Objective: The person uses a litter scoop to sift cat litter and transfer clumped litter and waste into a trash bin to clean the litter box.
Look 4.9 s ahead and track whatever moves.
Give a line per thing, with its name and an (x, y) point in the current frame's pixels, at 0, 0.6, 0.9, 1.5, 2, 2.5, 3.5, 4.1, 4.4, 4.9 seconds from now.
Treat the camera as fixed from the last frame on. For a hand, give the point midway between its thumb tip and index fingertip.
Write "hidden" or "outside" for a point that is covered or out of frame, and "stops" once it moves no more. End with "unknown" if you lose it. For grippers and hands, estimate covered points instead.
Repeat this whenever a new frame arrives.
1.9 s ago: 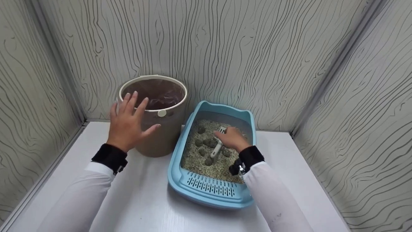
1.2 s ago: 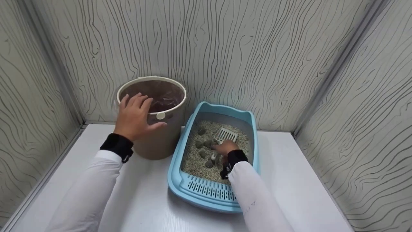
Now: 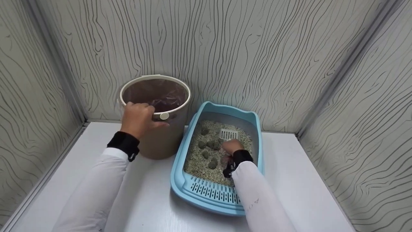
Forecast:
white slotted litter scoop: (229, 135) (226, 128) (230, 127) (230, 144) (233, 159) (235, 165) (229, 152) (234, 138) (234, 130) (235, 129)
brown trash bin with liner: (156, 116) (156, 116) (155, 118) (154, 121) (153, 122) (151, 124) stops
gray litter clump: (231, 155) (231, 155) (231, 155) (231, 155) (231, 155) (231, 155) (231, 145) (232, 134) (231, 129) (232, 128)
left hand: (164, 128) (163, 127) (164, 130) (163, 136) (162, 137) stops
right hand: (231, 152) (239, 144) (244, 143) (252, 155) (255, 168) (255, 174) (241, 165) (244, 160) (247, 157) (251, 152)

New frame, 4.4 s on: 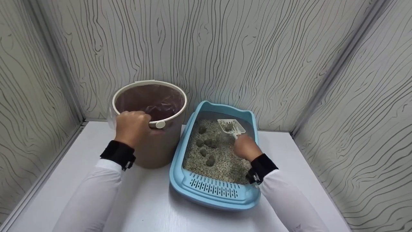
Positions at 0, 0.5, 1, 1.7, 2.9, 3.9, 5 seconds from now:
white slotted litter scoop: (231, 128) (232, 126) (228, 129) (220, 136) (219, 138) (218, 137) (225, 134)
gray litter clump: (229, 127) (230, 126) (224, 129) (217, 136) (215, 138) (208, 134) (230, 134)

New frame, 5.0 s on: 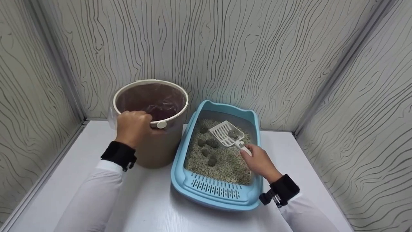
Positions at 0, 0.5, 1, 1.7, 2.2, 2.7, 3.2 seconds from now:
white slotted litter scoop: (227, 134) (225, 134) (224, 133) (224, 131) (205, 97) (169, 89) (179, 89)
gray litter clump: (232, 134) (231, 133) (229, 133) (228, 130) (209, 97) hidden hidden
right hand: (247, 154) (246, 153) (245, 153) (245, 150) (226, 117) (195, 104) (205, 110)

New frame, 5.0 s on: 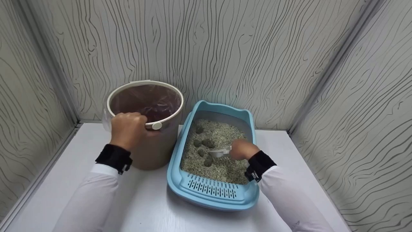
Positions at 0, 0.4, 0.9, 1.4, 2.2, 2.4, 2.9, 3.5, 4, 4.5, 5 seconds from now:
white slotted litter scoop: (220, 152) (219, 151) (217, 147) (215, 140) (219, 130) (223, 126) (227, 122) (227, 119) (223, 124) (225, 124) (222, 126)
gray litter clump: (210, 144) (210, 144) (214, 140) (214, 134) (215, 128) (218, 125) (220, 121) (221, 118) (221, 123) (217, 127) (216, 128)
right hand: (239, 159) (237, 161) (232, 158) (228, 154) (232, 148) (236, 145) (243, 143) (244, 141) (241, 147) (245, 144) (242, 148)

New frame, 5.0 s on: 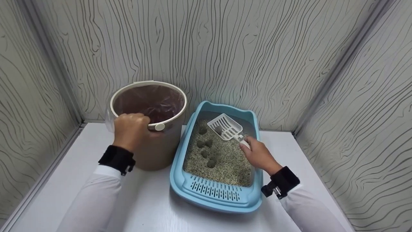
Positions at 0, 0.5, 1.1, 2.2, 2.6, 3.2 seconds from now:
white slotted litter scoop: (225, 128) (225, 131) (224, 126) (184, 88) (170, 90) (174, 92)
gray litter clump: (219, 130) (224, 133) (223, 128) (184, 90) hidden hidden
right hand: (246, 150) (245, 152) (245, 147) (207, 108) (202, 107) (201, 114)

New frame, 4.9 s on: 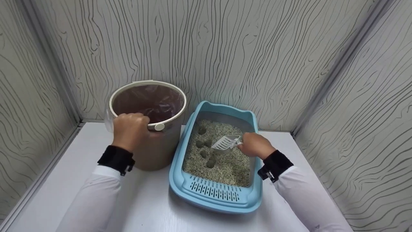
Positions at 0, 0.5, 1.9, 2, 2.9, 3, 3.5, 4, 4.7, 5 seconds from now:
white slotted litter scoop: (225, 143) (220, 150) (216, 137) (217, 136) (223, 127) (224, 125) (230, 120) (231, 119) (225, 126) (223, 127)
gray litter clump: (208, 143) (208, 143) (215, 134) (215, 132) (219, 127) (219, 126) (224, 121) (225, 120) (222, 125) (221, 125)
right hand: (247, 153) (240, 153) (227, 153) (227, 153) (234, 148) (235, 146) (246, 143) (249, 146) (246, 152) (244, 154)

